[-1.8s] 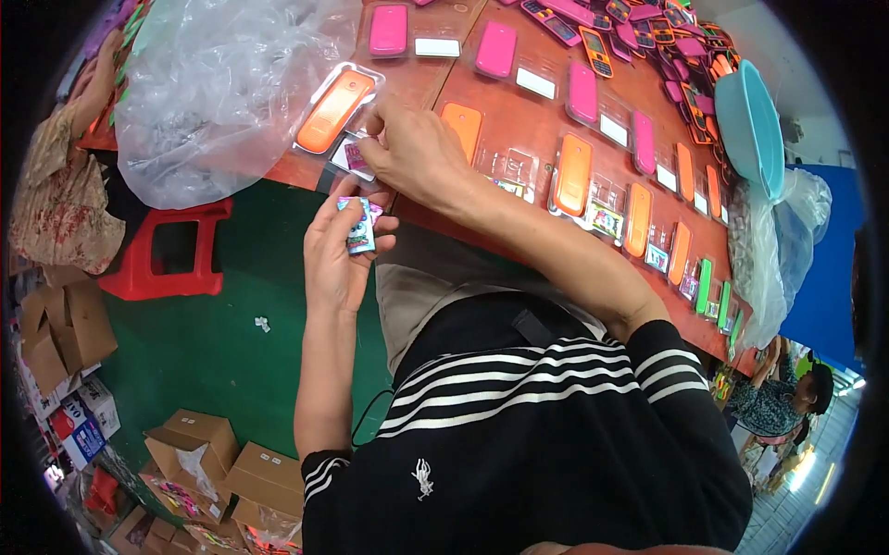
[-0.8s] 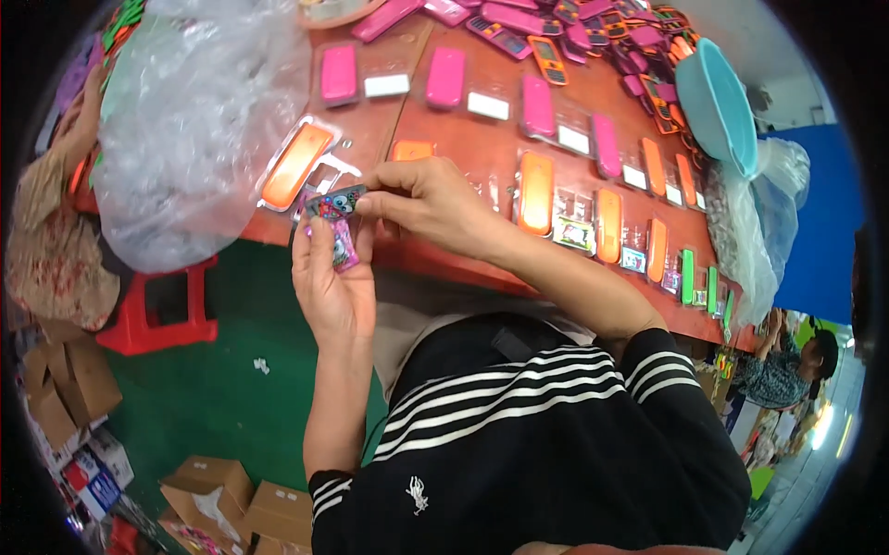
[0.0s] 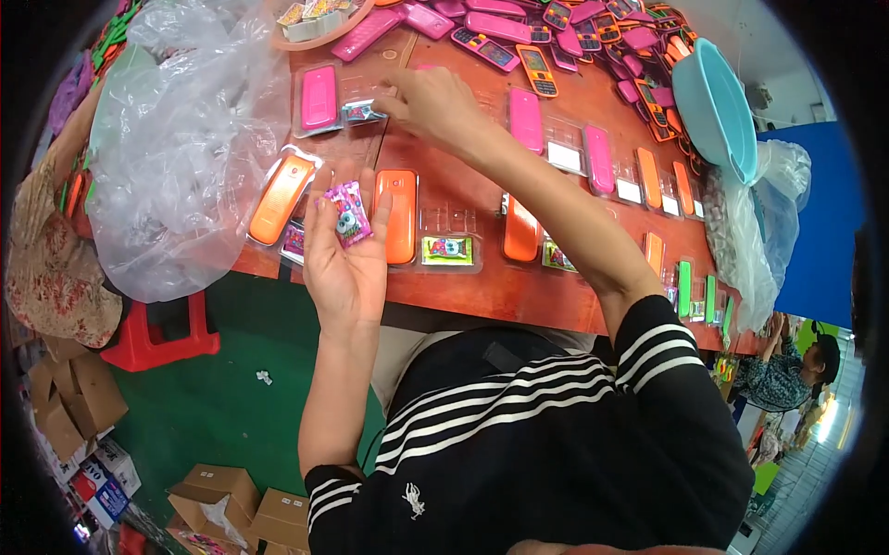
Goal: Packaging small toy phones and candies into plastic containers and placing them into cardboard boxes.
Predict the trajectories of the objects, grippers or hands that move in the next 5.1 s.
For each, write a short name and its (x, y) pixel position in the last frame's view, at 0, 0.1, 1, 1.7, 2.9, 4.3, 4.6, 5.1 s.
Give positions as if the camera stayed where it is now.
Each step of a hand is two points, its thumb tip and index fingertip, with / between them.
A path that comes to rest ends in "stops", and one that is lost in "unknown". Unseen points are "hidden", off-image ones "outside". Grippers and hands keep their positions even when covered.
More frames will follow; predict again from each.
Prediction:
pink candy packet: (349, 211) (355, 203) (463, 126) stops
pink candy packet: hidden hidden (415, 200) (560, 134) (558, 155) stops
yellow-green candy packet: hidden hidden hidden hidden hidden (681, 222) (695, 207) (687, 200)
left hand: (322, 200)/(323, 167) (327, 196)/(331, 167) (387, 180)/(396, 154) (374, 133)/(357, 111) (541, 138)/(540, 113) (679, 200)/(676, 205) (672, 210)/(666, 211) (673, 217)/(666, 222)
right hand: (384, 104)/(394, 88) (373, 143)/(379, 136) (462, 121)/(461, 108) (567, 129)/(558, 120) (692, 122)/(694, 118) (696, 218)/(690, 214) (706, 198)/(702, 193) (704, 196)/(698, 192)

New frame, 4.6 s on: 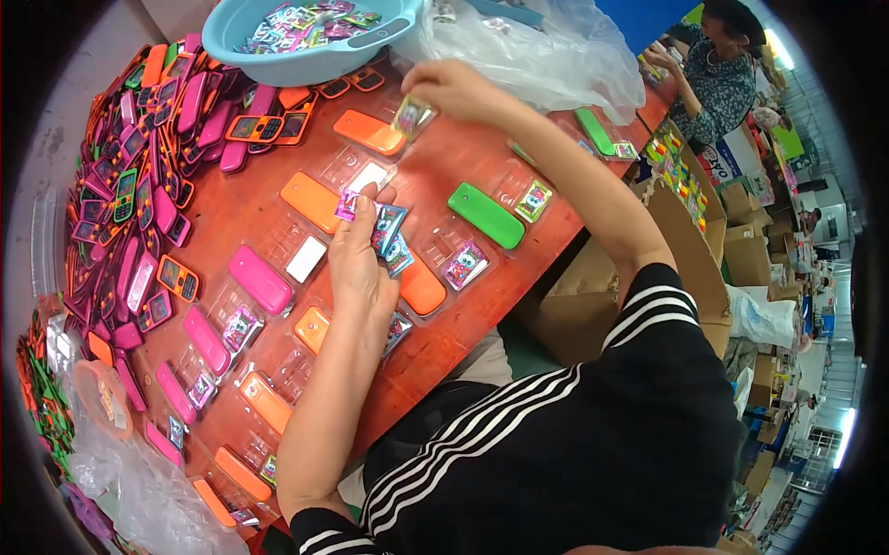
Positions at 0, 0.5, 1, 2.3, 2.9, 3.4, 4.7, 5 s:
pink candy packet: (347, 205) (353, 212) (359, 218) (368, 176) stops
blue candy packet: (388, 225) (382, 238) (386, 243) (363, 262) (356, 266) (310, 241) (299, 267) (299, 267)
blue candy packet: (397, 257) (386, 273) (388, 279) (384, 288) (376, 311) (343, 355) hidden hidden
left hand: (360, 196)/(372, 187) (365, 207)/(380, 204) (369, 214)/(384, 210) (351, 264)/(355, 236) (346, 274)/(333, 249) (314, 343)/(300, 306) (293, 332)/(242, 307) (279, 336)/(233, 305)
right hand: (405, 95)/(399, 94) (418, 80)/(413, 81) (424, 81)/(419, 77) (377, 154)/(378, 146) (347, 253)/(345, 244) (315, 226)/(321, 213) (316, 95)/(315, 57) (401, 49)/(400, 28)

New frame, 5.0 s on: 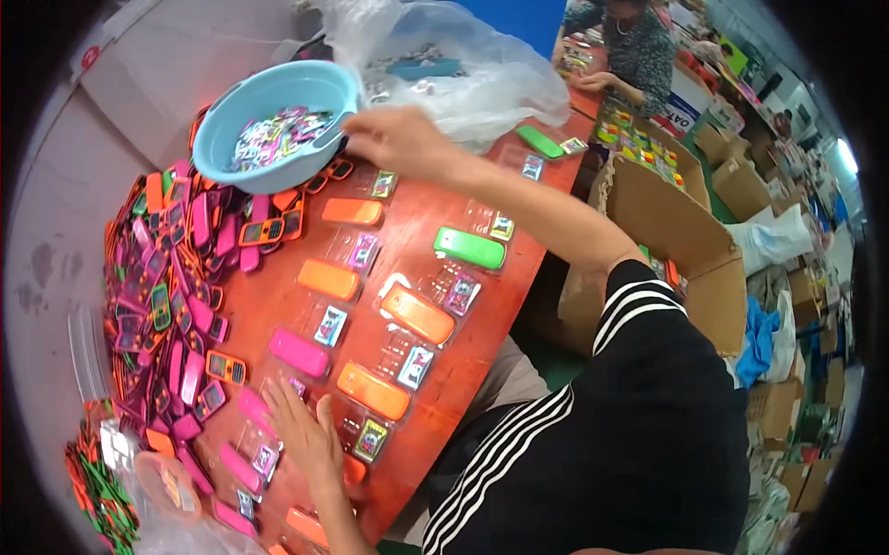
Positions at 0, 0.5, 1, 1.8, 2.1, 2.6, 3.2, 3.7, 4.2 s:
small dark blue bowl: (424, 68) (429, 70) (404, 57) (406, 74) (408, 71) (380, 76) (412, 69) (395, 78) (422, 78)
left hand: (328, 392)/(284, 374) (401, 164)/(389, 146) (392, 62)/(378, 58) (408, 39)/(403, 46) (397, 46)/(395, 46) (377, 78)/(355, 70) (402, 58)/(382, 61) (372, 77)/(362, 70) (411, 92)/(391, 66)
right hand: (362, 136)/(356, 119) (447, 55)/(457, 64) (438, 51)/(438, 67) (450, 72)/(435, 54) (430, 77)/(412, 61) (398, 60)/(390, 50) (409, 63)/(414, 62) (384, 61)/(374, 61) (452, 35)/(438, 29)

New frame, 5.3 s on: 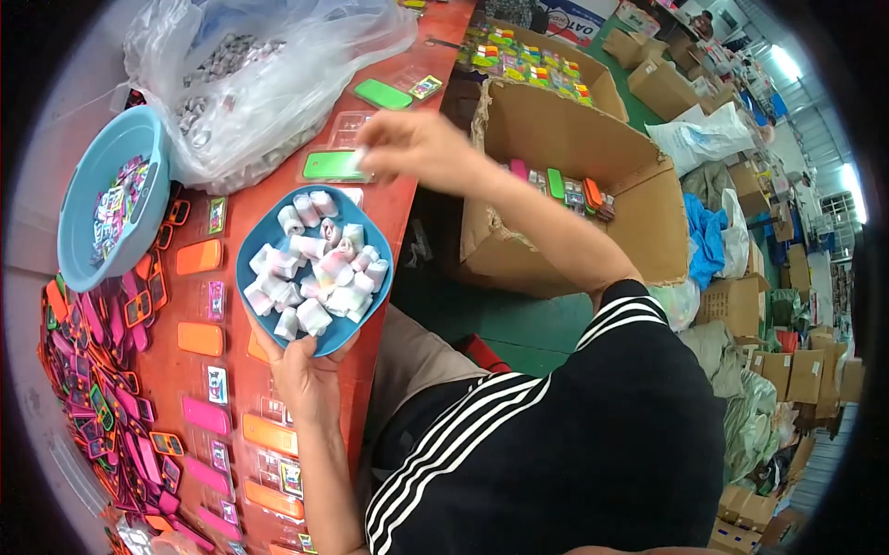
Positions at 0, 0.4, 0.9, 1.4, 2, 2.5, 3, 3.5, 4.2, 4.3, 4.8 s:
small dark blue bowl: (314, 269) (348, 231) (364, 209) (374, 205) (387, 197) (378, 200) (373, 207) (363, 247) (344, 243) (345, 242) (352, 250)
wrapped marshmallow candy: (358, 158) (406, 78) (401, 79) (397, 83) stops
wrapped marshmallow candy: hidden hidden hidden hidden hidden hidden (382, 167) (344, 136) stops
left hand: (311, 340)/(255, 290) (331, 286)/(287, 240) (346, 259)/(304, 211) (355, 261)/(307, 207) (364, 251)/(319, 196) (358, 251)/(315, 201) (360, 257)/(312, 206) (351, 304)/(298, 253) (338, 300)/(283, 252) (338, 301)/(280, 251) (342, 310)/(285, 258)
right hand: (362, 162)/(356, 148) (405, 75)/(409, 70) (398, 78)/(404, 74) (393, 80)/(390, 78) (399, 76)/(393, 78) (406, 68)/(409, 66) (390, 168)/(386, 156) (349, 129)/(351, 124) (363, 199)/(353, 192) (358, 197)/(349, 190) (337, 196)/(336, 184)

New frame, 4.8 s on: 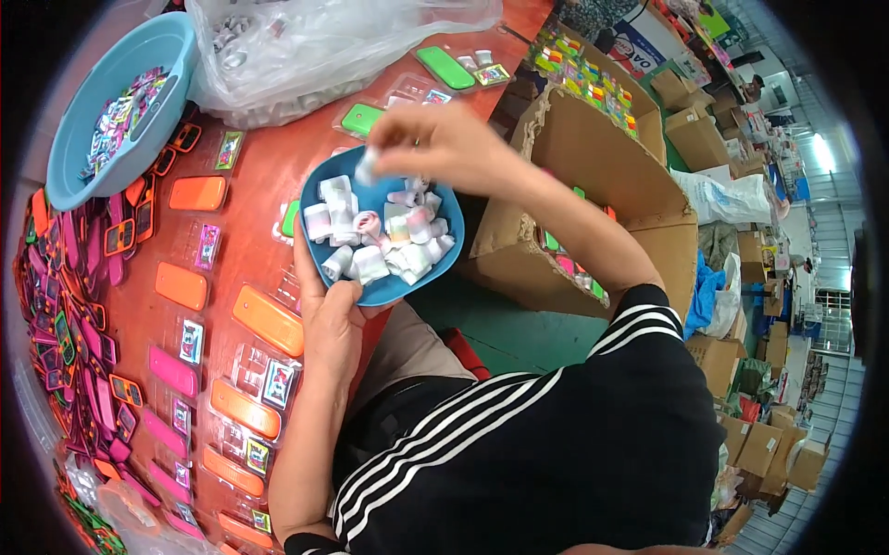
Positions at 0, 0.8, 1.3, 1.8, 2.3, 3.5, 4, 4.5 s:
small dark blue bowl: (382, 226) (370, 223) (393, 290) (368, 320) (347, 325) (342, 315) (353, 359) (355, 432)
wrapped marshmallow candy: (368, 166) (419, 86) stops
wrapped marshmallow candy: hidden hidden (370, 170) (348, 177) (342, 185) stops
wrapped marshmallow candy: hidden hidden hidden hidden hidden (323, 304) (328, 349) (350, 458)
left hand: (357, 291)/(301, 216) (350, 291)/(297, 215) (363, 358)/(316, 276) (346, 390)/(295, 318) (332, 394)/(274, 326) (333, 383)/(271, 315) (333, 426)/(280, 357) (351, 487)/(309, 450)
right hand: (382, 161)/(382, 148) (421, 100)/(406, 90) (377, 175)/(367, 168) (344, 174)/(337, 166) (376, 265)/(363, 253) (339, 290)/(325, 270) (351, 336)/(318, 315) (366, 446)/(341, 438)

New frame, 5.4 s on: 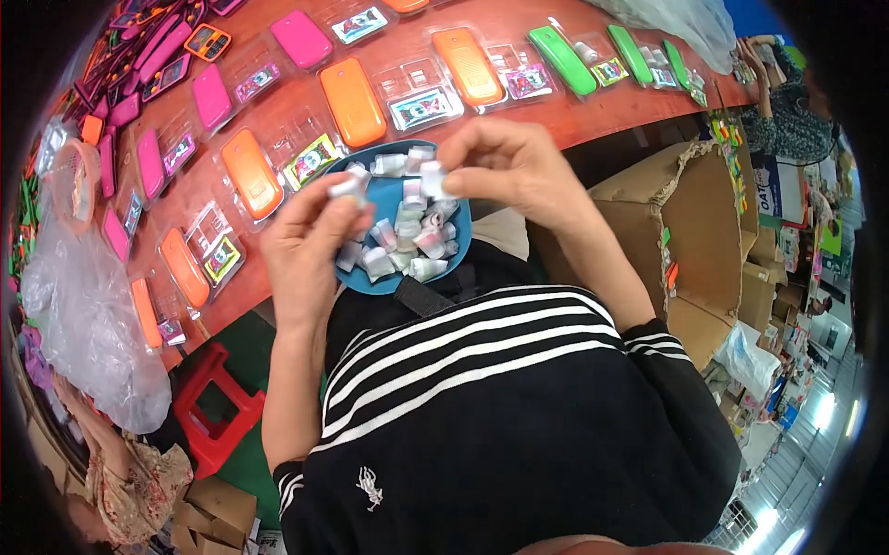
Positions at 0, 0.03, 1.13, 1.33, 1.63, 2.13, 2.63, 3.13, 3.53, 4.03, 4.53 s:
small dark blue bowl: (396, 218) (396, 218) (396, 218) (396, 218) (396, 218) (396, 218) (396, 218) (396, 218) (395, 226) (399, 215) (410, 200)
wrapped marshmallow candy: (435, 180) (445, 176) (604, 46) (591, 50) (591, 50) (596, 50) stops
wrapped marshmallow candy: (346, 191) (335, 192) (446, 143) (457, 134) (468, 119) (478, 99) (517, 55) (507, 61) stops
wrapped marshmallow candy: hidden hidden hidden hidden hidden hidden hidden (353, 180) (437, 113) (531, 58) (526, 60)
left hand: (358, 205)/(359, 179) (345, 200)/(346, 176) (434, 135)/(442, 120) (442, 123)/(450, 109) (451, 114)/(456, 99) (470, 100)/(465, 90) (438, 109)/(422, 80) (304, 221)/(301, 224) (326, 233)/(322, 236) (323, 231)/(326, 240) (335, 220)/(345, 224)
right hand: (445, 188)/(438, 166) (454, 181)/(447, 162) (608, 44)/(607, 35) (598, 44)/(594, 36) (597, 41)/(595, 36) (593, 55)/(590, 46) (521, 52)/(520, 48) (510, 56)/(509, 48) (368, 212)/(357, 195) (528, 54)/(544, 48) (535, 56)/(536, 47)

